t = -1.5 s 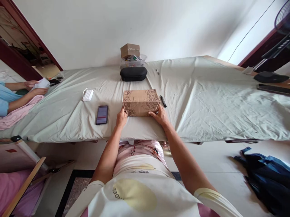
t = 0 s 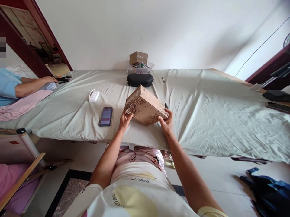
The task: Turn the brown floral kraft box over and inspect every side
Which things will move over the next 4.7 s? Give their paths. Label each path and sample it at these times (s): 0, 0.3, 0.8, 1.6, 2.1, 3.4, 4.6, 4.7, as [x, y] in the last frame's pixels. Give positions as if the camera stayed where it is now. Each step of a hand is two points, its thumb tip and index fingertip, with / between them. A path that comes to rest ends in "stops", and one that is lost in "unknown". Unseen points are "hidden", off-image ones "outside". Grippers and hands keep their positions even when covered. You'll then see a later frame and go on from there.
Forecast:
brown floral kraft box: [145, 105] [145, 105] [148, 104] [147, 105] [144, 108] [147, 104] [151, 106] [148, 106]
left hand: [132, 114]/[131, 109] [137, 119]/[132, 109] [136, 120]/[132, 108] [133, 116]/[132, 108] [129, 114]/[128, 110] [134, 116]/[135, 113] [135, 116]/[132, 108] [135, 115]/[128, 107]
right hand: [157, 117]/[163, 110] [149, 119]/[151, 118] [148, 119]/[151, 123] [163, 114]/[166, 110] [153, 117]/[159, 121] [152, 117]/[156, 120] [165, 116]/[172, 106] unknown

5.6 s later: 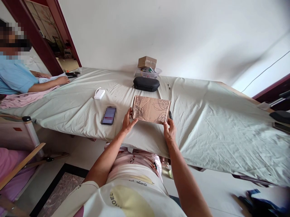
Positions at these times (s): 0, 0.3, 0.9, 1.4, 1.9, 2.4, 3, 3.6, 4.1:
brown floral kraft box: [151, 110] [149, 114] [145, 113] [150, 117] [147, 114] [147, 113] [150, 111] [148, 109] [154, 111]
left hand: [138, 118]/[131, 108] [136, 116]/[130, 108] [147, 130]/[144, 116] [144, 124]/[140, 113] [142, 122]/[139, 113] [142, 120]/[135, 109] [142, 122]/[137, 111] [139, 119]/[138, 116] [140, 121]/[141, 116]
right hand: [164, 121]/[164, 120] [165, 122]/[161, 120] [163, 120]/[166, 112] [164, 124]/[164, 118] [157, 123]/[157, 119] [149, 125]/[156, 116] [157, 122]/[160, 117] [150, 125]/[152, 123] [156, 127]/[162, 116]

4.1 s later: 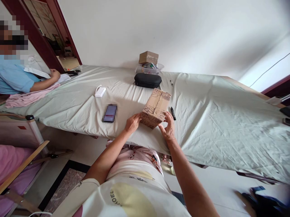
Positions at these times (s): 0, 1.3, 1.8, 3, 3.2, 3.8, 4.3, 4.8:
brown floral kraft box: [155, 108] [154, 107] [154, 108] [148, 108] [148, 108] [151, 109] [149, 105] [149, 106]
left hand: [141, 118]/[142, 114] [139, 118]/[141, 114] [140, 119]/[141, 116] [137, 116]/[136, 115] [136, 116]/[135, 117] [138, 117]/[138, 117] [139, 116]/[137, 112] [137, 117]/[137, 116]
right hand: [157, 124]/[164, 113] [147, 110]/[148, 109] [157, 118]/[162, 110] [152, 121]/[157, 123] [153, 120]/[156, 123] [158, 119]/[158, 114] [161, 117]/[163, 116] [151, 122]/[152, 123]

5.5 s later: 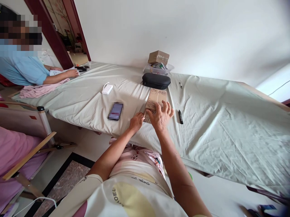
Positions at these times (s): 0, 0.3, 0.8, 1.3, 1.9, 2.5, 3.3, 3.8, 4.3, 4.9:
brown floral kraft box: [156, 104] [156, 107] [156, 110] [157, 111] [156, 110] [158, 106] [157, 110] [155, 110] [155, 109] [158, 110]
left hand: [142, 118]/[144, 119] [142, 118]/[144, 119] [142, 116]/[137, 105] unknown
right hand: [148, 109]/[154, 104] [158, 112]/[161, 107] [146, 116]/[146, 112] [172, 113]/[177, 108] [165, 122]/[167, 116] [172, 118]/[176, 113] [154, 123]/[152, 115] [166, 119]/[172, 112] [161, 124]/[166, 118] [174, 121]/[177, 115]

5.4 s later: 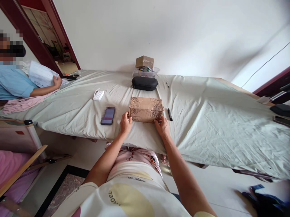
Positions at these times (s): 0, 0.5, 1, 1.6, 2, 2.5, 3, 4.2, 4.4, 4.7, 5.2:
left hand: [130, 117]/[128, 112] [137, 119]/[128, 108] [145, 125]/[139, 111] [144, 119]/[141, 109] [142, 119]/[136, 107] [142, 122]/[138, 109] [137, 116]/[139, 111] [135, 116]/[134, 117] [134, 115]/[134, 115] [134, 115]/[134, 113] [137, 117]/[138, 118]
right hand: [154, 119]/[158, 115] [154, 120]/[153, 118] [159, 118]/[156, 116] [147, 117]/[148, 108] [150, 120]/[151, 121] [151, 121]/[151, 120] [157, 117]/[162, 109] [153, 120]/[153, 123] [153, 119]/[154, 118] [156, 117]/[158, 112] [153, 119]/[153, 117]

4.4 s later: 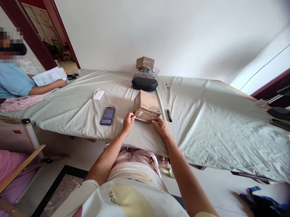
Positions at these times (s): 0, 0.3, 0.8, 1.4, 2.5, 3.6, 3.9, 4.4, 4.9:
left hand: [134, 116]/[134, 116] [133, 115]/[134, 114] [136, 117]/[137, 119] [139, 119]/[139, 119] [142, 122]/[139, 122] [135, 117]/[133, 114] [135, 118]/[133, 115] [138, 118]/[136, 110] [136, 116]/[136, 110]
right hand: [152, 120]/[154, 119] [156, 118]/[158, 113] [153, 120]/[153, 118] [145, 120]/[145, 112] [160, 117]/[161, 111] [149, 120]/[154, 121] [152, 119]/[153, 119] [153, 119]/[155, 112] [153, 119]/[154, 113]

